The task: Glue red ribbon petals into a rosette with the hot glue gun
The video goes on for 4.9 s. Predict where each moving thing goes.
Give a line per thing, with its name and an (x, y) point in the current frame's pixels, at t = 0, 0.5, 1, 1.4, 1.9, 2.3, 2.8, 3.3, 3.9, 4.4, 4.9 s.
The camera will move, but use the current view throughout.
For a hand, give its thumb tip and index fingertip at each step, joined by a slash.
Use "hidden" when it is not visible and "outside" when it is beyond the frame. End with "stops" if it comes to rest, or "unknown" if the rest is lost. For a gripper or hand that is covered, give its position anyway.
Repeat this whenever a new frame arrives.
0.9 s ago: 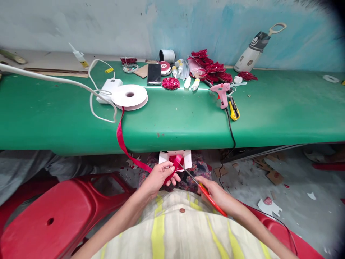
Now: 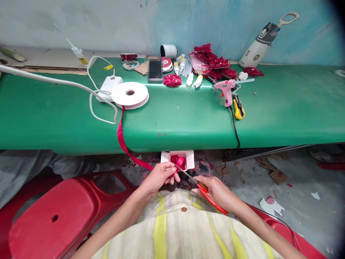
scissors with orange and yellow handles: (201, 187) (202, 183) (198, 170) (210, 179) (201, 191) (200, 190) (201, 190) (199, 189) (199, 176) (200, 172) (202, 191)
left hand: (180, 168)/(177, 174) (175, 170)/(177, 171) (189, 181)/(190, 181) (179, 170)/(177, 177) (179, 169)/(178, 176) (180, 169)/(177, 177) (182, 169)/(179, 177) (181, 168)/(178, 175) (188, 179)/(191, 171) (181, 174)/(179, 181) (179, 168)/(177, 174)
right hand: (195, 189)/(197, 190) (198, 186)/(196, 186) (188, 173)/(186, 161) (201, 182)/(198, 174) (196, 195)/(192, 190) (197, 195)/(192, 192) (196, 196)/(195, 195) (197, 192)/(195, 192) (189, 180)/(186, 168) (191, 174)/(190, 165) (198, 196)/(191, 186)

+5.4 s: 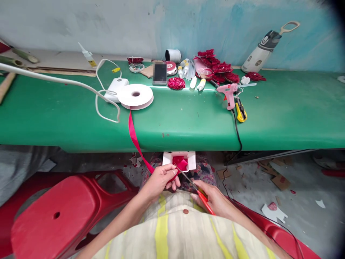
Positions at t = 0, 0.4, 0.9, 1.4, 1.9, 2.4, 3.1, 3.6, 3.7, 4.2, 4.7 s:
scissors with orange and yellow handles: (198, 191) (197, 192) (199, 189) (201, 177) (194, 170) (207, 189) (201, 189) (199, 187) (199, 187) (199, 188) (205, 175)
red satin ribbon: (140, 153) (140, 154) (141, 154) (144, 154) (147, 153) (146, 149) (149, 149) stops
left hand: (181, 169)/(178, 177) (181, 170)/(178, 178) (179, 169)/(176, 176) (183, 177)/(186, 166) (181, 177)/(181, 183) (178, 159)/(179, 166) (182, 164)/(180, 171) (184, 165)/(180, 173) (184, 164)/(180, 173) (182, 164)/(179, 171) (180, 168)/(184, 167)
right hand: (193, 196)/(189, 188) (193, 196)/(190, 191) (197, 192)/(195, 191) (191, 183)/(189, 172) (185, 171)/(185, 162) (203, 196)/(199, 186) (196, 194)/(194, 192) (195, 193)/(191, 189) (194, 194)/(192, 190) (196, 192)/(193, 192) (197, 179)/(193, 169)

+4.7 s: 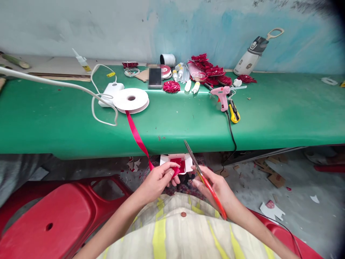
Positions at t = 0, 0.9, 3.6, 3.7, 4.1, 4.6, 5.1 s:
scissors with orange and yellow handles: (202, 176) (226, 172) hidden outside (193, 162) (189, 159) (208, 179)
red satin ribbon: (146, 153) (158, 156) (241, 162) (196, 169) (124, 167) (118, 165) (119, 162)
left hand: (177, 170)/(181, 170) (146, 154)/(153, 152) (165, 143)/(166, 148) (130, 159)/(136, 159) (112, 169)/(119, 157) (181, 175)/(182, 170) (176, 169)/(180, 173)
right hand: (194, 181)/(190, 171) (210, 169)/(212, 159) unknown

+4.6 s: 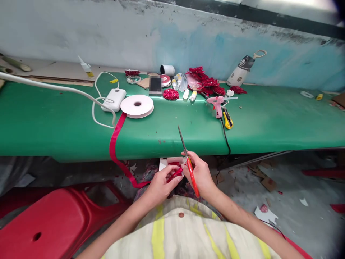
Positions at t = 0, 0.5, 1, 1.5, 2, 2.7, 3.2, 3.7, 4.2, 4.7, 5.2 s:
scissors with orange and yellow handles: (188, 162) (206, 181) (200, 194) (198, 193) (199, 192) (199, 194) (198, 193) (199, 193) (203, 178) (196, 170) (194, 168)
red satin ribbon: (121, 166) (123, 164) (122, 164) (123, 162) (123, 161) (123, 161) (123, 162) (123, 161) (126, 161) (137, 164) (141, 162)
left hand: (181, 176)/(182, 172) (176, 171)/(179, 175) (179, 171)/(180, 178) (180, 171)/(180, 179) (180, 172)/(181, 179) (178, 175)/(182, 182) (179, 175)/(182, 182) (178, 176)/(182, 183) (183, 175)/(187, 169) (184, 177)/(186, 179) (184, 177)/(181, 183)
right hand: (184, 166)/(182, 154) (198, 183)/(196, 175) (193, 198)/(192, 195) (192, 196)/(192, 198) (193, 196)/(193, 198) (193, 197)/(193, 197) (193, 197)/(193, 198) (194, 197)/(196, 199) (196, 182)/(190, 172) (187, 173)/(185, 162) (187, 171)/(185, 160)

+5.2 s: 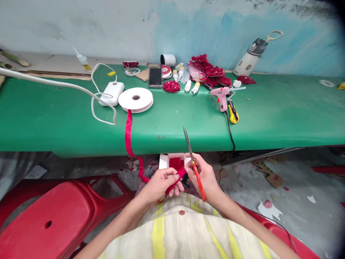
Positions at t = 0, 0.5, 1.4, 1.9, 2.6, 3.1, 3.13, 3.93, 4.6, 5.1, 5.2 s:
scissors with orange and yellow handles: (194, 165) (195, 162) (197, 190) (198, 189) (201, 181) (194, 171) (194, 170) (199, 170) (198, 190) stops
red satin ribbon: (138, 159) (138, 159) (132, 171) (137, 166) (138, 168) (137, 170) (137, 170) (138, 168) stops
left hand: (184, 174)/(180, 181) (181, 173)/(177, 181) (181, 169)/(178, 178) (180, 169)/(178, 176) (178, 170)/(180, 173) (183, 180)/(182, 185) (183, 180)/(181, 187) (177, 170)/(175, 178) stops
right hand: (187, 168)/(185, 157) (187, 164)/(186, 154) (192, 197)/(192, 193) (192, 194)/(192, 193) (195, 186)/(189, 180) (185, 174)/(185, 164) (185, 173)/(184, 163) (191, 174)/(191, 165) (191, 195)/(192, 193) (191, 194)/(193, 195) (191, 195)/(193, 196)

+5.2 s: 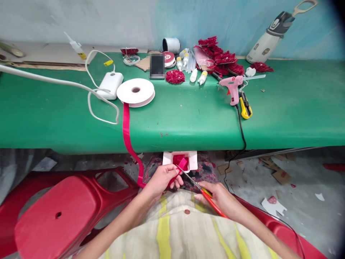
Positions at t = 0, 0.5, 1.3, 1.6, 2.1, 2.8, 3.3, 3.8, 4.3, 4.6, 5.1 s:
scissors with orange and yellow handles: (203, 191) (207, 188) (198, 171) (215, 190) (204, 192) (204, 194) (206, 188) (200, 179) (209, 174) (209, 196) (204, 194)
left hand: (183, 170)/(180, 177) (181, 172)/(181, 178) (185, 183)/(179, 192) (179, 172)/(176, 180) (182, 171)/(180, 179) (181, 173)/(181, 179) (176, 173)/(180, 170) (187, 181)/(194, 172) (182, 176)/(183, 183) (181, 171)/(182, 177) (183, 173)/(183, 179)
right hand: (196, 197)/(198, 197) (204, 191)/(197, 187) (189, 173)/(189, 163) (207, 193)/(204, 183) (198, 199)/(194, 191) (196, 200)/(197, 198) (200, 192)/(195, 186) (190, 184)/(186, 171) (199, 177)/(199, 169) (207, 209)/(203, 191) (195, 202)/(201, 199)

